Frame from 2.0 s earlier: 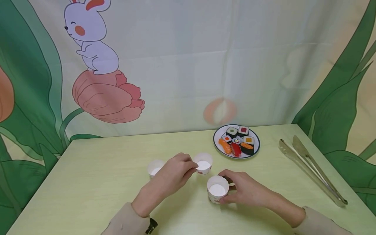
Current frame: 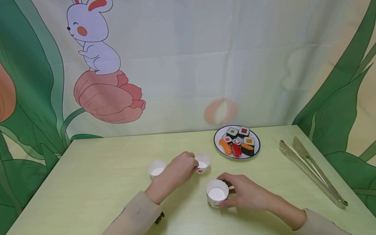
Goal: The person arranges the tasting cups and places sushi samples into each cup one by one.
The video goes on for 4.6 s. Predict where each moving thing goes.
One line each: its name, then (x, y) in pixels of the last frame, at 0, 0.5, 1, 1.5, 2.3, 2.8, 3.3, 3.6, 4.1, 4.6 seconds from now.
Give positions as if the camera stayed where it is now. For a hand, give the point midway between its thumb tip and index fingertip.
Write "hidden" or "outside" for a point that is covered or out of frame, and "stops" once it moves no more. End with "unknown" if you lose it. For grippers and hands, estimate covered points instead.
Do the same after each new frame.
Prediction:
stack of white paper cups: (217, 193) (218, 194) (218, 194) (218, 194) (222, 195) (225, 196) (226, 195) stops
left hand: (191, 164) (191, 164) (191, 163) (192, 164) (200, 170) (206, 176) (210, 185) (211, 187) stops

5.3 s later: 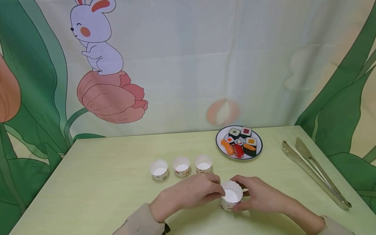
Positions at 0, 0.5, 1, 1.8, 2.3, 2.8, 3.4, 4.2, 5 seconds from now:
white patterned paper cup: (231, 193) (232, 192) (233, 188) (231, 178) (231, 176) (228, 168) (227, 164) stops
left hand: (214, 188) (215, 187) (215, 184) (214, 175) (214, 173) (213, 167) stops

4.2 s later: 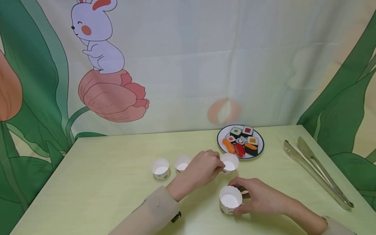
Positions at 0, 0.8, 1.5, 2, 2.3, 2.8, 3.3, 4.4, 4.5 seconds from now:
left hand: (215, 164) (214, 165) (215, 162) (214, 163) (214, 164) (212, 167) (209, 173) (207, 181) (207, 181)

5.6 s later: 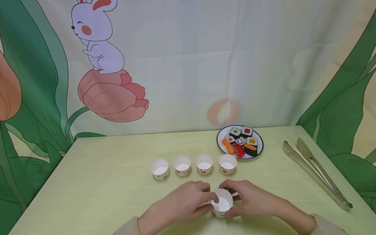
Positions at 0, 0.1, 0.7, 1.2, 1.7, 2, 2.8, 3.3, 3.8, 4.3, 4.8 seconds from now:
stack of white paper cups: (222, 203) (222, 203) (222, 204) (223, 205) (224, 206) (224, 207) (223, 211) (224, 210) (224, 207) stops
white patterned paper cup: hidden hidden (222, 202) (223, 203) (224, 204) (225, 203) (223, 199) (218, 197) (210, 195) (200, 192) (191, 190)
left hand: (207, 195) (206, 196) (206, 199) (206, 199) (207, 200) (208, 198) (205, 194) (202, 193) (195, 191) (186, 189) (180, 187)

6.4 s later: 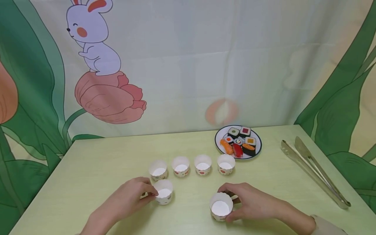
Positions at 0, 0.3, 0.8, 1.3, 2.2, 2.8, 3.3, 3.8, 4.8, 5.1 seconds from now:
left hand: (156, 189) (153, 190) (149, 191) (151, 190) (163, 189) (173, 190) (182, 189) (192, 189) (205, 198) (208, 201)

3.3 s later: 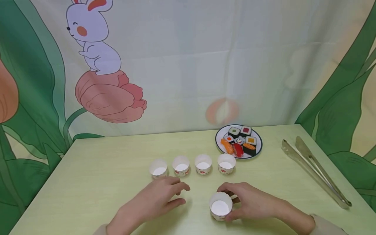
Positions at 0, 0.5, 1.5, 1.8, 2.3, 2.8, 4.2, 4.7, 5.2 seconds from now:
left hand: (183, 188) (192, 189) (205, 198) (208, 201) (209, 203) (205, 203) (205, 203) (204, 200) (204, 198)

